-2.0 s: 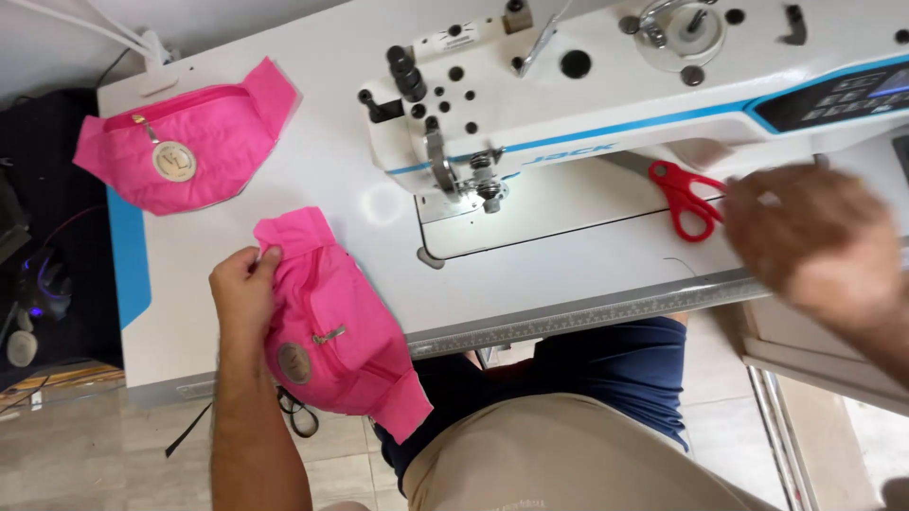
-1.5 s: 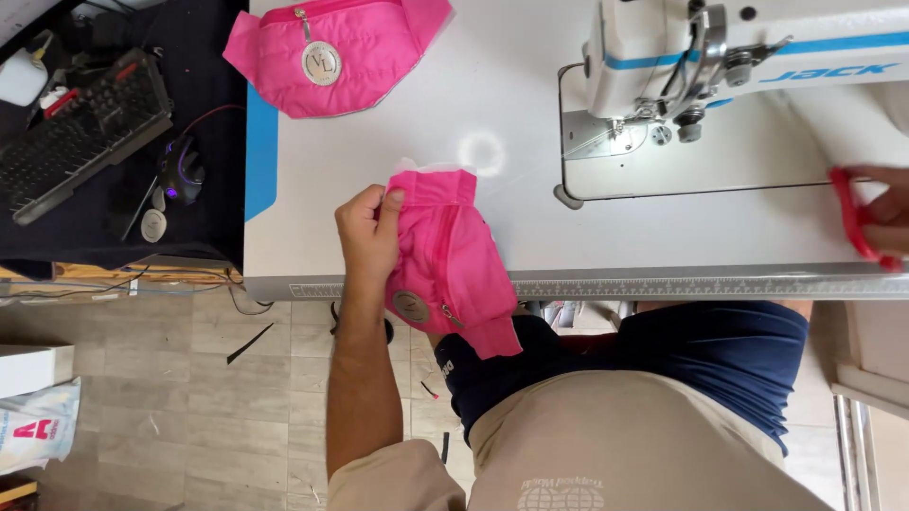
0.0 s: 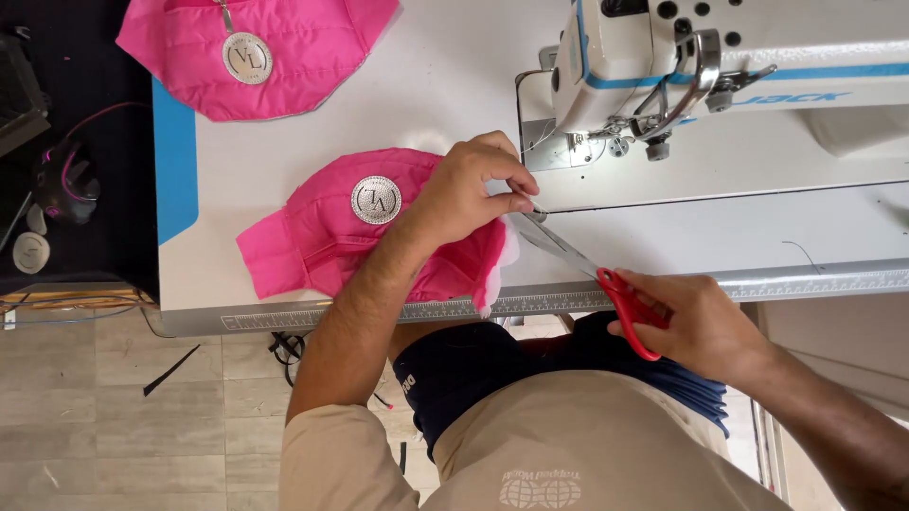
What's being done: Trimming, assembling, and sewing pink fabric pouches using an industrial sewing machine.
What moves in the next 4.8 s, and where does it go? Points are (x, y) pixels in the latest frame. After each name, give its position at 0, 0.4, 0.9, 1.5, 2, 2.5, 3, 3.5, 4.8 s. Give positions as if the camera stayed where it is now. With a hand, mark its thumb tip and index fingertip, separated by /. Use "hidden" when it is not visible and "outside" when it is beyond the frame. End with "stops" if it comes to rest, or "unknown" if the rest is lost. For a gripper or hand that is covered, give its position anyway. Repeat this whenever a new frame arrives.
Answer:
pink zippered pouch: (372, 227) (375, 222) (384, 240) (446, 285) (418, 367) (364, 352) outside outside outside
red-handled scissors: (608, 284) (570, 260) (736, 168) (729, 206) stops
left hand: (534, 206)/(538, 190) (537, 189)/(535, 186) (420, 290)/(402, 255) (422, 350)/(400, 340) (350, 382)/(299, 355) (246, 274)/(265, 306) outside outside outside
right hand: (614, 333)/(616, 273) (582, 302)/(580, 250) (738, 213)/(744, 177) (533, 234)/(504, 211) (414, 345)/(401, 326) (405, 322)/(366, 300) outside outside outside

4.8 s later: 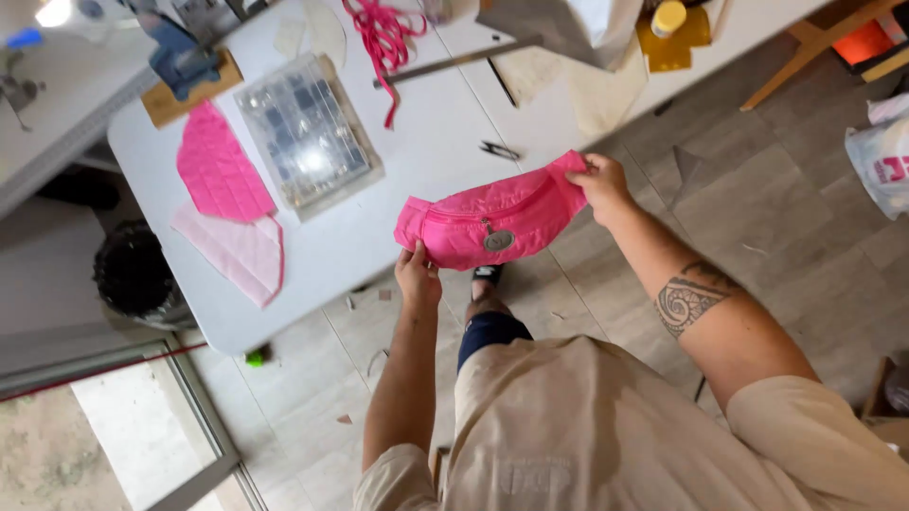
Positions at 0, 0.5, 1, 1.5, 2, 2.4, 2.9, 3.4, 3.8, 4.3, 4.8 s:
pink zippered pouch: (490, 217) (448, 109) (448, 109) (448, 109) (448, 109) (448, 109) (448, 109) (448, 109) (448, 109) (448, 109) hidden
pink zippered pouch: outside outside outside outside outside outside outside outside (538, 374) (499, 226) (451, 98)
left hand: (419, 239)/(416, 233) (486, 251)/(488, 251) (601, 353)/(604, 355) outside unknown
right hand: (560, 170)/(570, 155) (607, 326)/(616, 331) (574, 472)/(573, 471) outside outside outside outside outside (620, 390)/(605, 373) (566, 191)/(566, 186) (525, 86)/(540, 81)

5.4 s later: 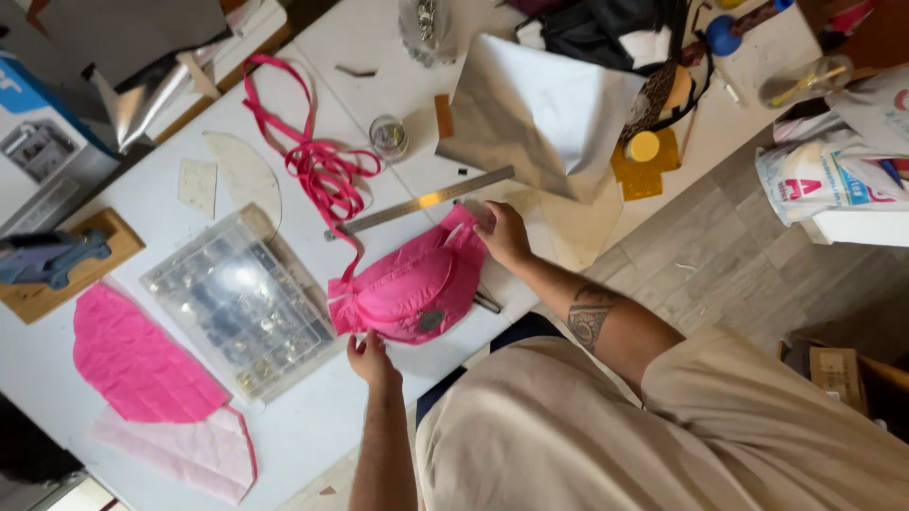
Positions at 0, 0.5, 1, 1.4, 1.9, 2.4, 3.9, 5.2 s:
silver lining sheet: (540, 116) (530, 110) (479, 190) (278, 369) (292, 335) (262, 279) (262, 279) (245, 321)
pink quilted panel with pale backing: (185, 451) (185, 451) (185, 451) (181, 437) (186, 473) outside (231, 366) (232, 378)
left hand: (372, 322)/(352, 334) (389, 368)/(375, 369) (328, 440)/(317, 449) (226, 458)/(199, 486) outside outside (176, 386)/(171, 384) (191, 425)/(180, 424)
right hand: (480, 220)/(489, 197) (585, 134)/(595, 141) (489, 244)/(489, 232) (261, 424)/(259, 414) (300, 310)/(297, 307) (282, 336)/(279, 321) (261, 343)/(263, 329) (279, 315)/(283, 305)

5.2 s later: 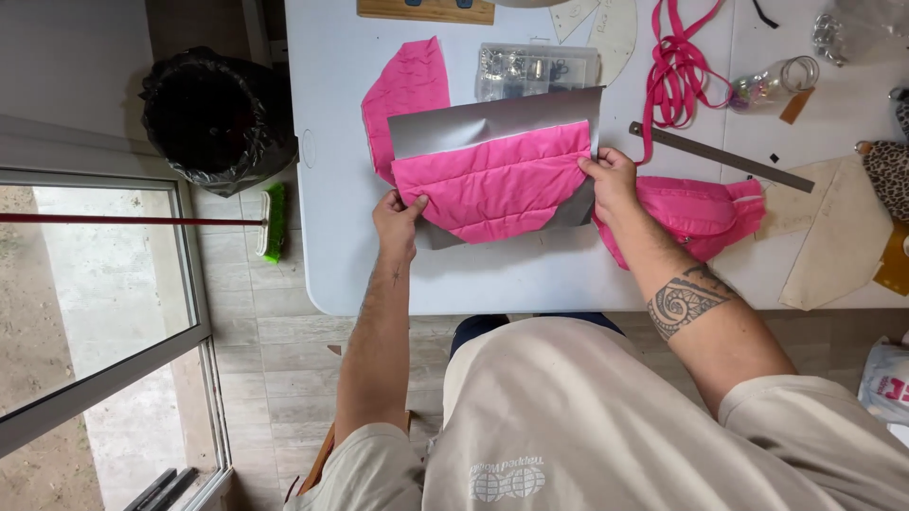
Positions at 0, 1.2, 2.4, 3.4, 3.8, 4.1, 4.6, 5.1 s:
silver lining sheet: (494, 149) (425, 430) outside outside outside outside outside outside
pink quilted panel with pale backing: (493, 182) (461, 436) outside outside outside outside outside outside
left hand: (429, 194)/(416, 187) outside outside outside outside outside outside outside
right hand: (578, 157)/(586, 152) (459, 376)/(456, 368) outside outside outside outside outside outside

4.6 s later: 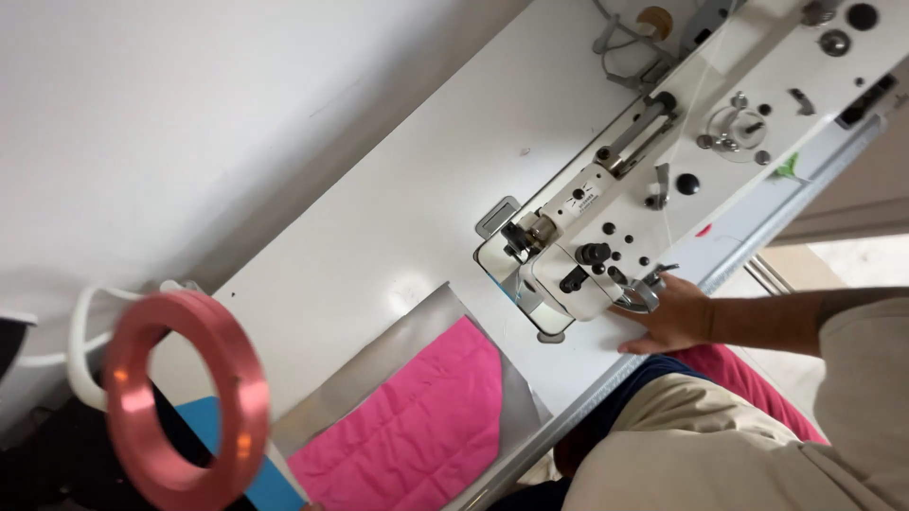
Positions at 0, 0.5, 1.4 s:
left hand: (228, 442)/(233, 422) outside (461, 263)/(448, 228)
right hand: (621, 346)/(606, 300) (625, 374)/(589, 334) (619, 363)/(590, 297)

